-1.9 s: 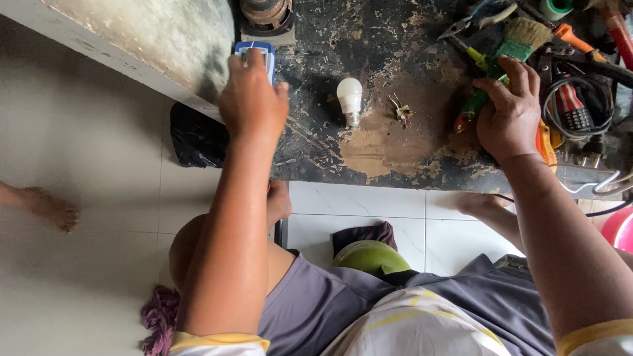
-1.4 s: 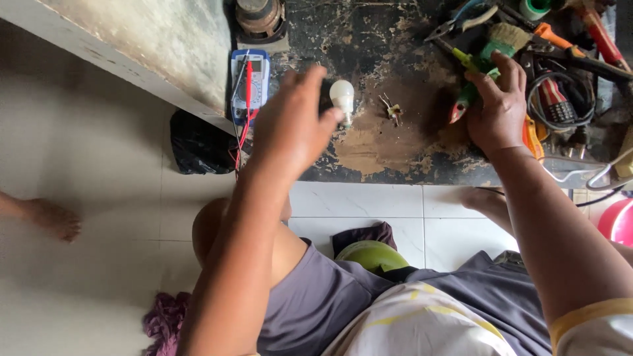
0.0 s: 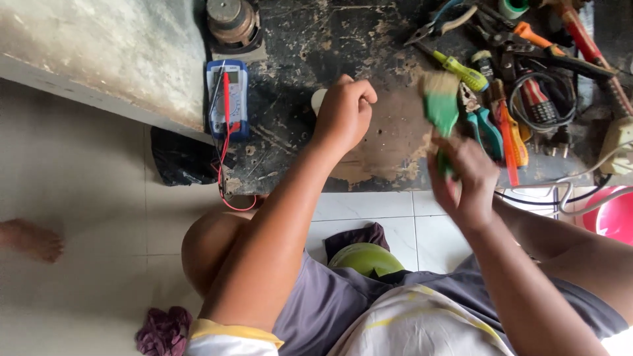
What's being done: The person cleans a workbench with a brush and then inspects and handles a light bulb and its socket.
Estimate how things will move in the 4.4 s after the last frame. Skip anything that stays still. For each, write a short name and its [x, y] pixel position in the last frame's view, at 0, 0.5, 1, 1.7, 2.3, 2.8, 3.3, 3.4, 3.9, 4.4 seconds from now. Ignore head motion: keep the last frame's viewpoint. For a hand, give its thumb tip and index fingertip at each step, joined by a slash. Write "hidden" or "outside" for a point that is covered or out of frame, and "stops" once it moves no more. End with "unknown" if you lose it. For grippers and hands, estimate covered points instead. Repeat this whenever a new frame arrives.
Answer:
green paintbrush: [442, 117] [437, 113] [447, 122] [455, 86] [442, 6] [443, 11] [507, 29] [520, 32] [485, 37] [443, 47]
small bulb socket with wires: hidden [353, 90] [350, 87] [344, 86] [338, 86] [325, 85] [327, 84] [327, 84] [325, 86] [312, 88]
lime green screwdriver: [462, 71] [462, 71] [462, 71] [490, 43] [494, 39] stops
blue and beige cutting pliers: [441, 21] [441, 21] [441, 21] [441, 21] [441, 21] hidden hidden hidden [543, 94] [525, 83]
left hand: [360, 104]/[371, 103] [356, 97]/[363, 89] [356, 93]/[355, 84] [355, 90]/[352, 83] [348, 91]/[346, 84] [336, 89]/[332, 84] [336, 87]/[335, 82] [337, 89]/[336, 83] [336, 90]/[334, 83] [313, 93]/[325, 86]
right hand: [431, 155]/[432, 144] [426, 144]/[425, 127] [434, 156]/[435, 141] [444, 109]/[444, 92] [437, 49]/[431, 18] [445, 13]/outside unknown

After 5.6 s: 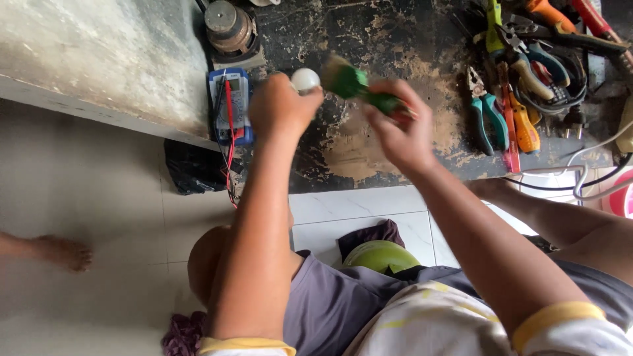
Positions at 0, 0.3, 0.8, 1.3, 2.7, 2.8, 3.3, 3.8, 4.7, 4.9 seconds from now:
green paintbrush: [358, 87] [316, 50] [389, 56] [485, 53] [502, 116] [464, 129] [514, 137] [512, 129] [516, 72] [552, 75]
white light bulb: [306, 83] [276, 69] [278, 58] [273, 60] [302, 91] [307, 90] [315, 98] [322, 107] stops
small bulb socket with wires: [271, 78] [260, 76] [263, 70] [258, 72] [280, 100] [284, 98] [291, 104] [299, 112] stops
teal-handled pliers: [486, 109] [486, 109] [486, 109] [486, 109] [486, 109] [486, 109] [486, 109] [486, 109] [509, 79] [529, 74]
left hand: [318, 95]/[296, 97] [292, 72]/[269, 87] [295, 64]/[269, 80] [292, 66]/[266, 81] [311, 99]/[286, 103] [315, 100]/[288, 102] [321, 107]/[296, 110] [326, 116]/[301, 120] stops
right hand: [362, 111]/[366, 93] [337, 69]/[333, 47] [406, 83]/[394, 66] [484, 77]/[490, 55] [506, 151]/[514, 122] [465, 178]/[472, 146] [503, 171]/[519, 148] [512, 166]/[505, 150] [494, 112]/[497, 102] [551, 89]/[557, 60]

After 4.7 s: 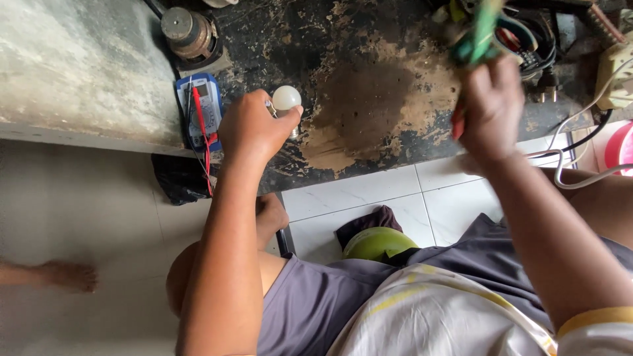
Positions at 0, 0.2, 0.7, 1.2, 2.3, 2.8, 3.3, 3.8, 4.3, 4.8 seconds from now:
green paintbrush: [482, 42] [519, 39] [425, 97] [471, 36] [438, 17] [430, 74] [433, 98] [461, 89] [467, 106] [454, 121]
teal-handled pliers: [469, 49] [488, 43] [539, 25] stops
right hand: [465, 86]/[466, 74] [520, 54]/[522, 24] [436, 126]/[430, 124] [467, 73]/[453, 62] [430, 59]/[427, 41] [430, 106]/[422, 93] [431, 138]/[431, 137] [454, 128]/[442, 118] [456, 143]/[449, 132] [446, 161]/[441, 147]

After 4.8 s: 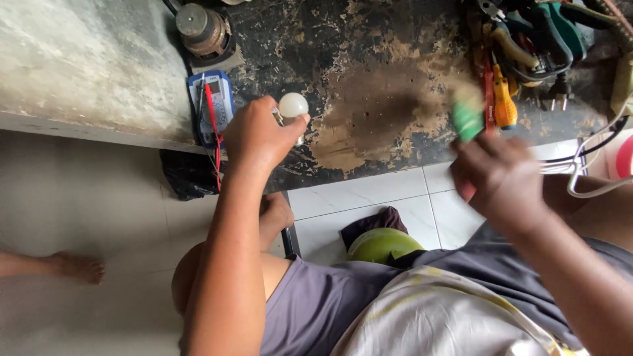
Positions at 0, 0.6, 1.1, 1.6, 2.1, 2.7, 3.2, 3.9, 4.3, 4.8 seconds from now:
green paintbrush: [468, 125] [466, 87] [446, 79] stops
red toothbrush: [489, 89] [489, 89] [489, 89] [489, 89] [489, 89] [489, 89] [485, 74] [477, 77] [467, 57] [466, 62]
right hand: [458, 164]/[454, 151] [458, 123]/[447, 111] [449, 121]/[438, 101] [470, 72]/[483, 83] [474, 72]/[484, 73] [468, 86]/[483, 92] [484, 96]/[495, 96] [477, 92]/[494, 100] [467, 67]/[485, 66] [465, 84]/[481, 82]

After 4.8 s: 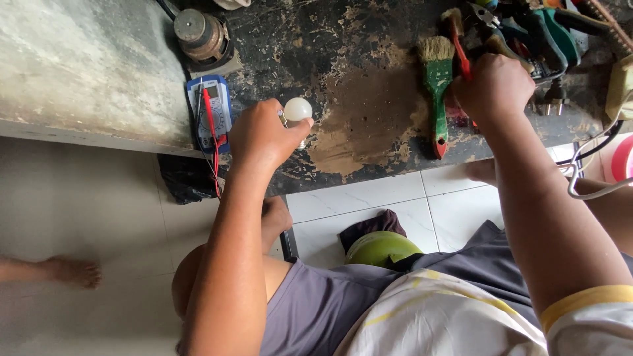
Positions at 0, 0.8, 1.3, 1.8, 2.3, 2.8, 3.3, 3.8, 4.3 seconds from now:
red toothbrush: [465, 65] [544, 57] [526, 55] [524, 57] [556, 53] [543, 68] [532, 64] [543, 52] [493, 78]
right hand: [462, 86]/[478, 84] [539, 71]/[548, 69] [524, 68]/[542, 62] [517, 77]/[546, 75] [535, 74]/[546, 71] [526, 84]/[541, 77] [518, 84]/[533, 81] [532, 72]/[547, 70] [516, 84]/[530, 68]

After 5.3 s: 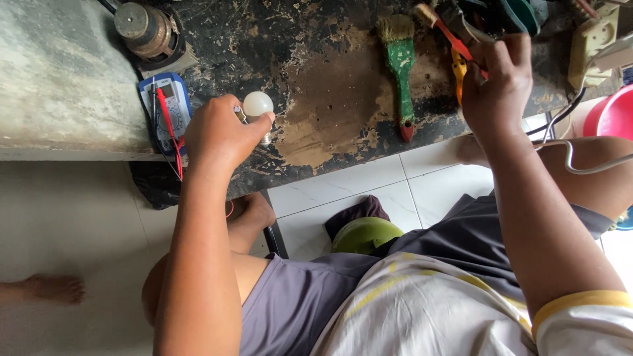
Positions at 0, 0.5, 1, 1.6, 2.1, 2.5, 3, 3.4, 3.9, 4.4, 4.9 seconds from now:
red toothbrush: [457, 45] [489, 20] [451, 45] [478, 24] [530, 10] [534, 6] [540, 0] stops
yellow-orange screwdriver: [460, 77] [460, 77] [460, 77] [460, 77] [460, 77] [460, 77] [459, 84] [501, 24] hidden hidden hidden
blue and beige cutting pliers: [477, 26] [477, 26] [477, 26] [477, 26] [477, 26] [477, 26] [477, 26] [477, 26] [477, 26] [421, 28] [428, 26]
right hand: [480, 65]/[481, 58] [494, 29]/[507, 13] [412, 86]/[419, 76] [494, 57]/[493, 44] [533, 61]/[533, 28] [529, 37]/[531, 7] [458, 90]/[467, 76] [516, 45]/[522, 37] outside [422, 55]/[435, 55] [428, 56]/[442, 54]

